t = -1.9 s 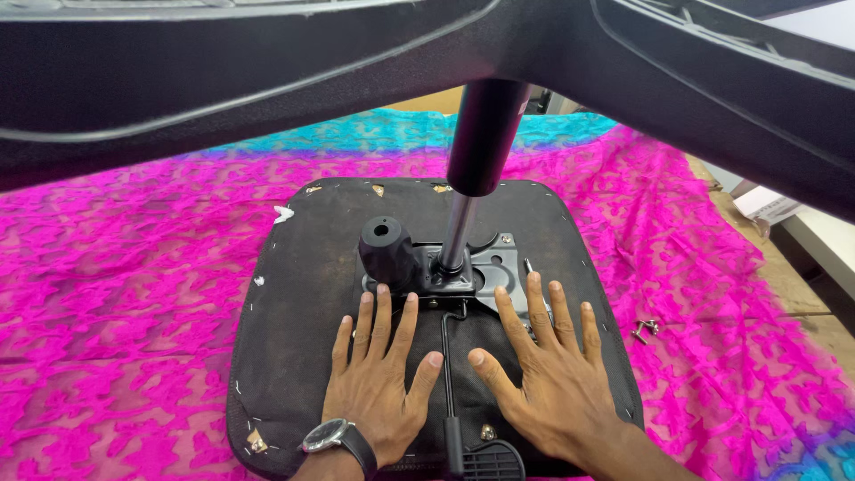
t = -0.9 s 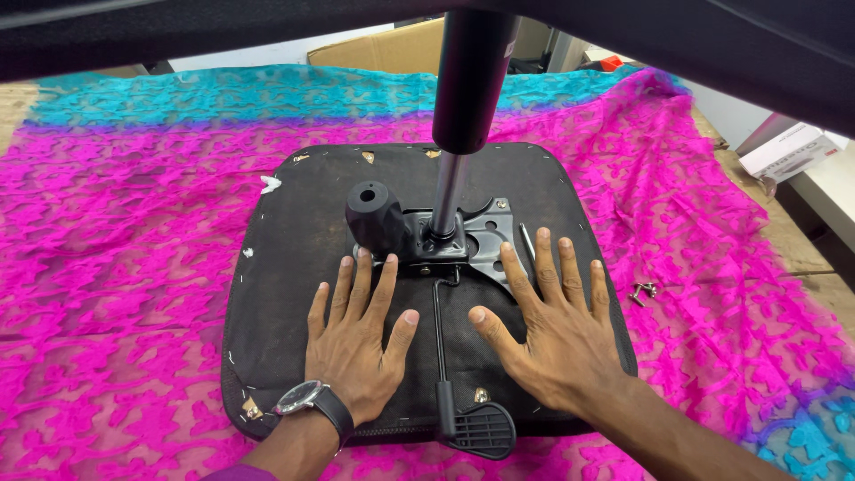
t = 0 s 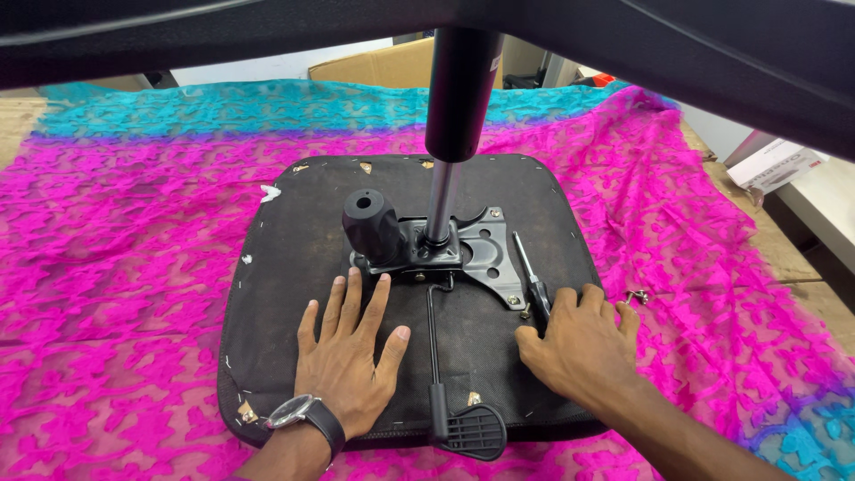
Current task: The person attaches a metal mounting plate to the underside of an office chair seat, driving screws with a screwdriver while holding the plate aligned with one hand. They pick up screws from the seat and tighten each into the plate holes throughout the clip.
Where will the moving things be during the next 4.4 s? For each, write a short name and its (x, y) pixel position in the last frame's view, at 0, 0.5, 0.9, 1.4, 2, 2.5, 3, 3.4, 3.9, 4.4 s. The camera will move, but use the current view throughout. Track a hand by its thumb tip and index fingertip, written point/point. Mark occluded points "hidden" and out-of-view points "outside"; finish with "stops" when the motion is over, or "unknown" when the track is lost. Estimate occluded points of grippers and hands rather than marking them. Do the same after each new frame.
black-handled screwdriver: (534, 285) (537, 283) (544, 265) (540, 249) (533, 270) (535, 347) (521, 369) (539, 311) (539, 292) (557, 280)
left hand: (403, 332)/(379, 275) (398, 338)/(381, 276) (398, 338)/(379, 276) (396, 339)/(373, 280) (389, 336)/(347, 302) (365, 336)/(342, 319) (357, 335)/(341, 306) (356, 337)/(344, 306) (364, 339)/(352, 310) (379, 355)/(375, 323)
right hand: (527, 329)/(570, 306) (543, 322)/(568, 307) (544, 286)/(570, 267) (530, 244)/(564, 226) (515, 266)/(538, 260) (498, 336)/(505, 334) (487, 356)/(509, 328) (495, 308)/(518, 298) (520, 261)/(534, 285) (552, 247)/(559, 264)

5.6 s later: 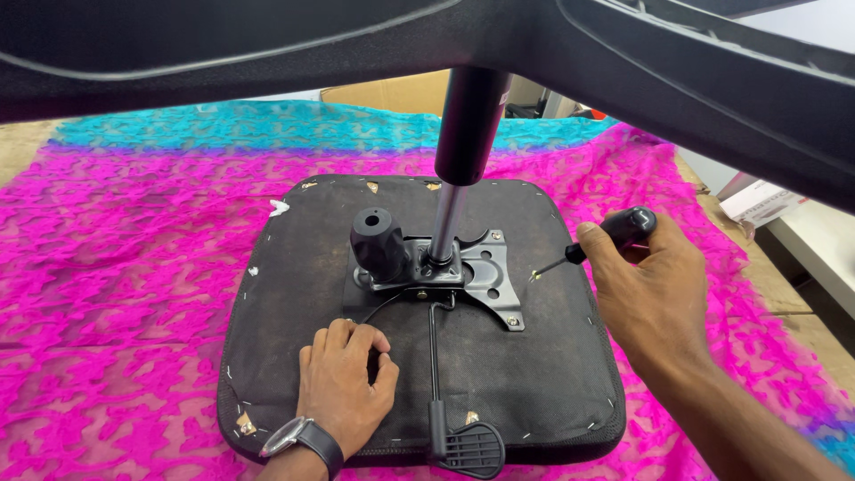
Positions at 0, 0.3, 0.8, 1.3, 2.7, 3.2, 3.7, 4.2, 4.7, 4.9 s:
black-handled screwdriver: (588, 249) (593, 250) (589, 276) (580, 275) (534, 268) (543, 266) (534, 265) stops
left hand: (388, 359)/(383, 342) (389, 359)/(383, 342) (389, 360)/(384, 344) (434, 320)/(429, 324) (532, 301)/(524, 302) (527, 301)/(523, 297) (523, 300)/(524, 295) (529, 297)/(522, 305) (529, 300)/(520, 304) (529, 298)/(521, 297)
right hand: (588, 229)/(603, 237) (584, 245)/(597, 251) (596, 255)/(610, 273) (581, 245)/(599, 278) (513, 241)/(527, 219) (541, 215)/(557, 202) (536, 232)/(545, 188) (546, 235)/(525, 208) (529, 220)/(546, 226) (516, 205)/(565, 243)

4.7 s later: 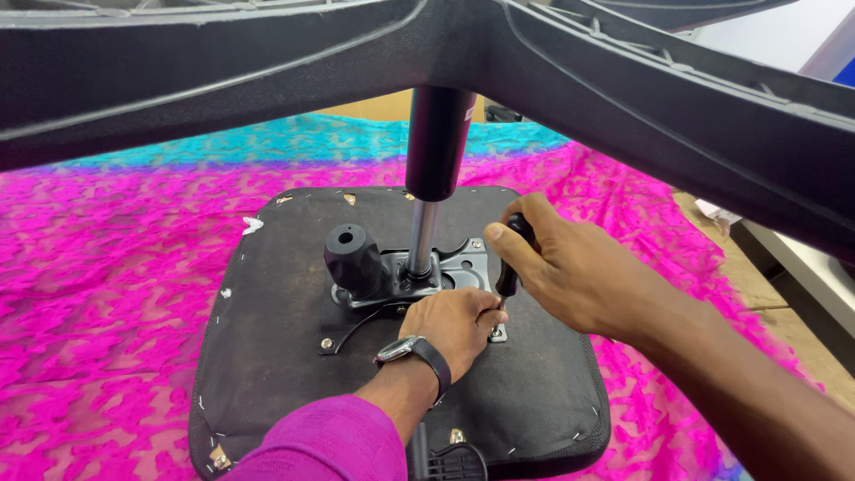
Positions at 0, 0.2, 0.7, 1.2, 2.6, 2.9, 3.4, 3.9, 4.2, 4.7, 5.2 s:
black-handled screwdriver: (508, 277) (507, 276) (513, 279) (521, 290) (509, 279) (516, 286) (511, 278) (503, 276) (502, 282) (511, 279) (513, 276)
left hand: (505, 312)/(497, 315) (505, 310)/(498, 308) (500, 309)/(503, 304) (498, 316)/(502, 314) (493, 310)/(496, 298) (502, 311)/(505, 309) (504, 308)/(498, 311) (498, 304)/(495, 302) (502, 309)/(492, 305) (510, 307)/(506, 313) (510, 307)/(498, 301)
right hand: (499, 234)/(518, 238) (486, 220)/(537, 254) (494, 238)/(518, 240) (543, 285)/(514, 280) (493, 256)/(499, 254) (516, 280)/(506, 281) (508, 247)/(526, 241) (484, 244)/(503, 238) (507, 276)/(477, 265) (486, 221)/(537, 256) (490, 245)/(524, 257)

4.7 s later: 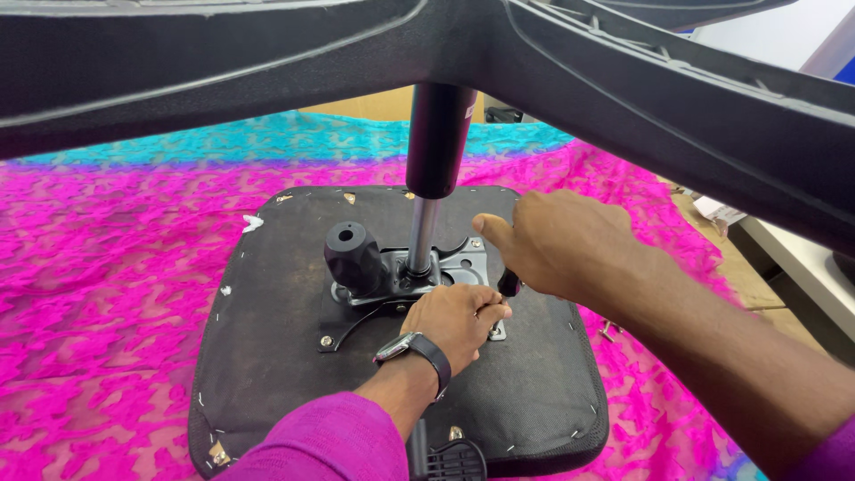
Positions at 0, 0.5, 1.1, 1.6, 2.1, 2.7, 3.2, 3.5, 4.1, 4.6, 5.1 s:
left hand: (510, 307)/(505, 313) (509, 307)/(498, 302) (521, 312)/(528, 300) (537, 307)/(513, 299) (512, 294)/(517, 259) (518, 294)/(528, 274) (532, 294)/(512, 278) (534, 303)/(501, 289) (503, 312)/(508, 297) (529, 294)/(506, 287) (520, 296)/(509, 291)
right hand: (486, 221)/(537, 257) (490, 246)/(524, 258) (538, 286)/(515, 239) (502, 219)/(563, 263) (501, 249)/(523, 245) (519, 270)/(521, 240) (494, 209)/(557, 246) (532, 273)/(536, 253) (512, 298)/(494, 272) (488, 228)/(551, 278) (498, 249)/(523, 253)

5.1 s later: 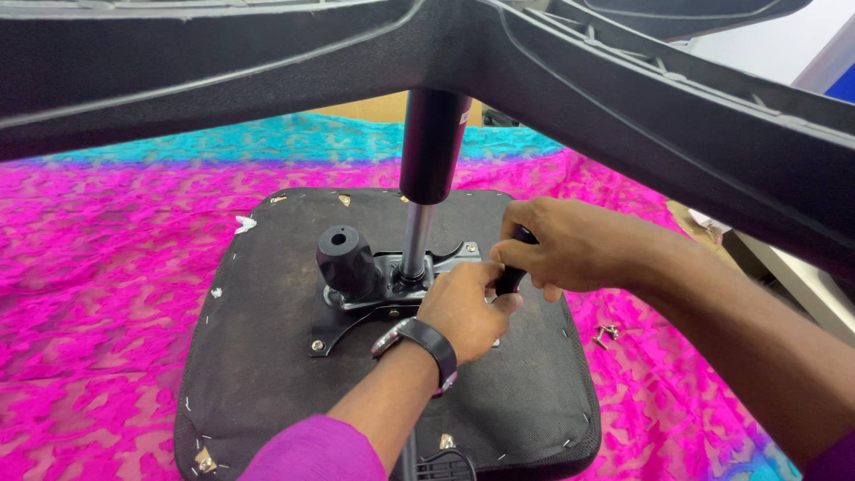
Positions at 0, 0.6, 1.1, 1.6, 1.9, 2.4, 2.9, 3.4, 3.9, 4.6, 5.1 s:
left hand: (515, 300)/(504, 295) (528, 304)/(518, 285) (530, 305)/(507, 294) (515, 309)/(518, 304) (526, 311)/(530, 297) (543, 308)/(505, 288) (510, 307)/(520, 285) (532, 314)/(511, 286) (520, 307)/(496, 282) (512, 314)/(518, 297) (530, 306)/(515, 292)
right hand: (494, 253)/(519, 257) (517, 275)/(533, 236) (511, 260)/(528, 253) (519, 288)/(503, 276) (504, 277)/(512, 237) (517, 240)/(561, 284) (508, 272)/(515, 259) (501, 257)/(543, 246) (504, 246)/(537, 262) (521, 286)/(514, 241) (493, 234)/(553, 284)

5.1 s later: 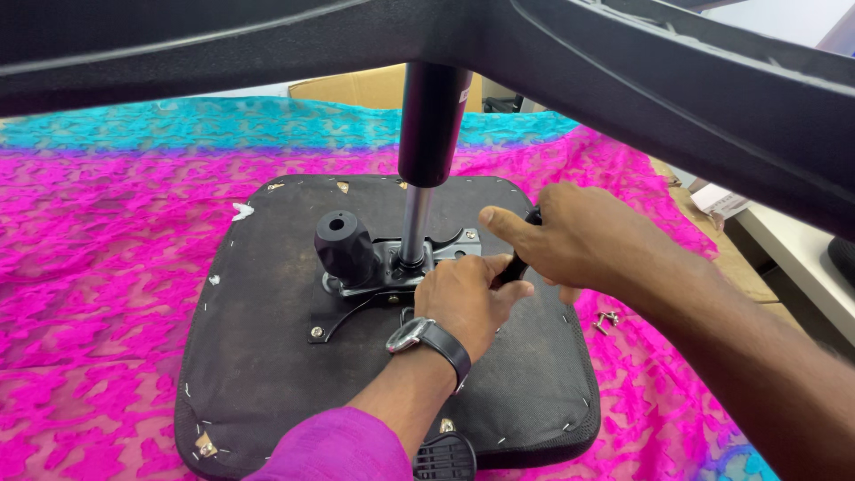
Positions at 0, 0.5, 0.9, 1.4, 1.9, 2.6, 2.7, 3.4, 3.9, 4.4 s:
black-handled screwdriver: (513, 270) (510, 264) (496, 266) (509, 271) (522, 271) (507, 266) (505, 266) (497, 268) (506, 266) (509, 266)
left hand: (531, 289)/(517, 276) (502, 278)/(518, 254) (497, 292)/(503, 278) (528, 293)/(504, 269) (507, 289)/(518, 260) (525, 295)/(496, 273) (523, 294)/(495, 275) (501, 291)/(515, 277) (524, 291)/(492, 282) (521, 296)/(489, 276)
right hand: (494, 216)/(555, 266) (516, 227)/(512, 214) (485, 251)/(457, 197) (503, 221)/(543, 248) (517, 247)/(522, 205) (490, 237)/(551, 242) (497, 231)/(560, 270) (493, 253)/(516, 240) (476, 224)/(520, 257) (508, 231)/(521, 244)

